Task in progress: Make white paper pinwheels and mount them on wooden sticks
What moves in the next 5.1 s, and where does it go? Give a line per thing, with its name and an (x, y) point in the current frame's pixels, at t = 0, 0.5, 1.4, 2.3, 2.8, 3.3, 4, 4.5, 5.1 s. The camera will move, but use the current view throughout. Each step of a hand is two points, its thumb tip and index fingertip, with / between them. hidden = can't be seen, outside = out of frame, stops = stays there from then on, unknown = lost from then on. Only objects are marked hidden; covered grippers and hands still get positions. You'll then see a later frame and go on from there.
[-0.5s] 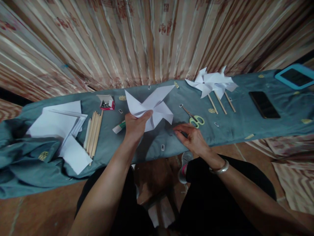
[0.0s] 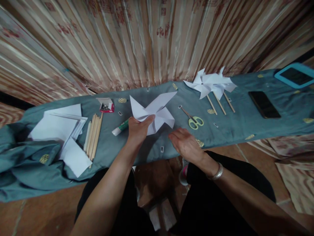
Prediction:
white paper pinwheel: (154, 114) (158, 117) (162, 121) (165, 124) (166, 125) (166, 126) (166, 127) (165, 125) (165, 124)
metal thumbtack: hidden (171, 130) (166, 125) (169, 128) (170, 129) (170, 129) (170, 131) (169, 130) (166, 125)
left hand: (155, 116)/(152, 115) (159, 119)/(157, 118) (164, 126)/(162, 127) (168, 128)/(163, 130) (168, 129)/(164, 131) (168, 129)/(164, 133) (170, 132)/(166, 133) (170, 131)/(165, 130) (167, 125)/(162, 122)
right hand: (171, 139)/(169, 140) (174, 133)/(170, 133) (169, 127)/(167, 127) (170, 129)/(170, 131) (170, 130)/(171, 132) (171, 131)/(171, 134) (171, 132)/(171, 135) (170, 131)/(170, 133) (179, 119)/(182, 109)

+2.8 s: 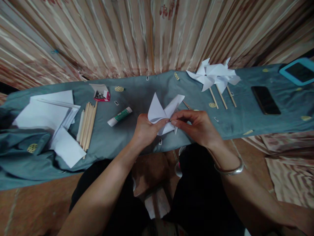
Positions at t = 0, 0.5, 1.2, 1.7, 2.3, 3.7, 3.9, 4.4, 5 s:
left hand: (168, 120)/(163, 123) (167, 121)/(164, 124) (170, 124)/(166, 125) (170, 123)/(165, 122) (167, 116)/(162, 113) (167, 119)/(163, 118) stops
right hand: (171, 121)/(171, 124) (171, 122)/(171, 126) (171, 123)/(170, 127) (171, 122)/(170, 125) (180, 110)/(185, 100) (167, 120)/(167, 116) stops

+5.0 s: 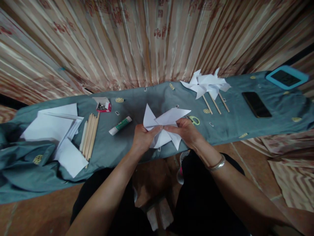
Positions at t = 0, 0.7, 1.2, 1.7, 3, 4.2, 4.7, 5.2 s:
white paper pinwheel: (163, 125) (162, 126) (158, 128) (152, 130) (150, 130) (158, 132) (160, 140) (164, 145)
wooden stick: hidden hidden hidden hidden (95, 127) (108, 122) (142, 126) (157, 131)
left hand: (164, 128)/(161, 126) (162, 130)/(161, 128) (159, 131)/(157, 129) (153, 134)/(151, 131) (96, 127)/(97, 124) (112, 122)/(111, 120) (149, 124)/(148, 123) (163, 131)/(162, 130)
right hand: (163, 128)/(163, 125) (162, 129)/(161, 126) (157, 132)/(157, 130) (153, 132)/(154, 133) (149, 130)/(150, 128) (157, 134)/(157, 130) (159, 142)/(162, 142) (168, 144)/(166, 145)

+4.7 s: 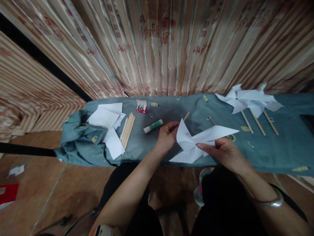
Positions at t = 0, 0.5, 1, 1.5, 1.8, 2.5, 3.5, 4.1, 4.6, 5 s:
white paper pinwheel: (195, 144) (199, 149) (210, 143) (212, 143) (212, 142) (209, 145) (206, 132) (220, 146) (234, 167) (223, 165)
wooden stick: (178, 128) (192, 135) (198, 137) (204, 140) (207, 139) (204, 141) (181, 156) (200, 147) (211, 156) (207, 153)
left hand: (185, 128)/(183, 126) (200, 136)/(196, 136) (200, 142)/(199, 143) (199, 143)/(197, 144) (201, 143)/(198, 143) (201, 144)/(198, 147) (192, 147)/(188, 154) (201, 149)/(209, 152) (199, 165)/(217, 156) (202, 163)/(213, 153)
right hand: (196, 145)/(195, 146) (204, 149)/(202, 150) (224, 144)/(216, 143) (226, 144)/(220, 142) (227, 145)/(220, 142) (226, 145)/(217, 145) (209, 132)/(203, 133) (225, 144)/(218, 142) (246, 164)/(230, 152) (231, 164)/(222, 153)

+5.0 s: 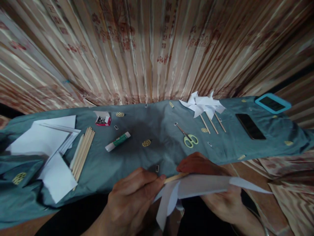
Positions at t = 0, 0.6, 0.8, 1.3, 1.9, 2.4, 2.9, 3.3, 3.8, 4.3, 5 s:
white paper pinwheel: (184, 187) (170, 166) (167, 159) (170, 145) (163, 143) (159, 139) (147, 127) (146, 121) (151, 120) (154, 119) (160, 121)
wooden stick: (166, 181) (154, 171) (152, 169) (147, 165) (145, 166) (143, 163) (138, 159) (144, 153) (150, 152) (155, 148) (158, 151)
metal thumbtack: hidden hidden hidden hidden hidden (159, 138) (147, 126) (146, 121) (151, 120) (154, 119) (160, 121)
left hand: (160, 197)/(171, 181) (158, 180)/(167, 178) (157, 171)/(162, 172) (154, 167)/(153, 175) (154, 164)/(151, 172) (151, 161)/(149, 169) (144, 153)/(146, 149) (149, 146)/(150, 143) (154, 145)/(154, 142) (158, 149)/(155, 145) (162, 152)/(159, 149)
right hand: (191, 185)/(182, 173) (172, 166)/(168, 164) (167, 161)/(165, 160) (170, 148)/(169, 143) (163, 143)/(161, 140) (163, 140)/(160, 141) (164, 140)/(162, 144) (144, 165)/(147, 169) (144, 169)/(149, 170) (150, 165)/(155, 169) (181, 127)/(180, 126)

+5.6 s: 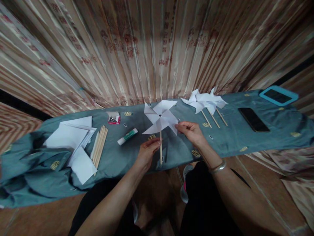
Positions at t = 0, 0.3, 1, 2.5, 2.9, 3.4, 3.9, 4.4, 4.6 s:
right hand: (172, 125)/(176, 130) (170, 127)/(177, 134) (168, 132)/(169, 136) (166, 134)/(169, 140) (184, 116)/(185, 117) (176, 122)/(178, 124) (169, 128)/(173, 131) (166, 131)/(168, 134) (165, 132)/(167, 135)

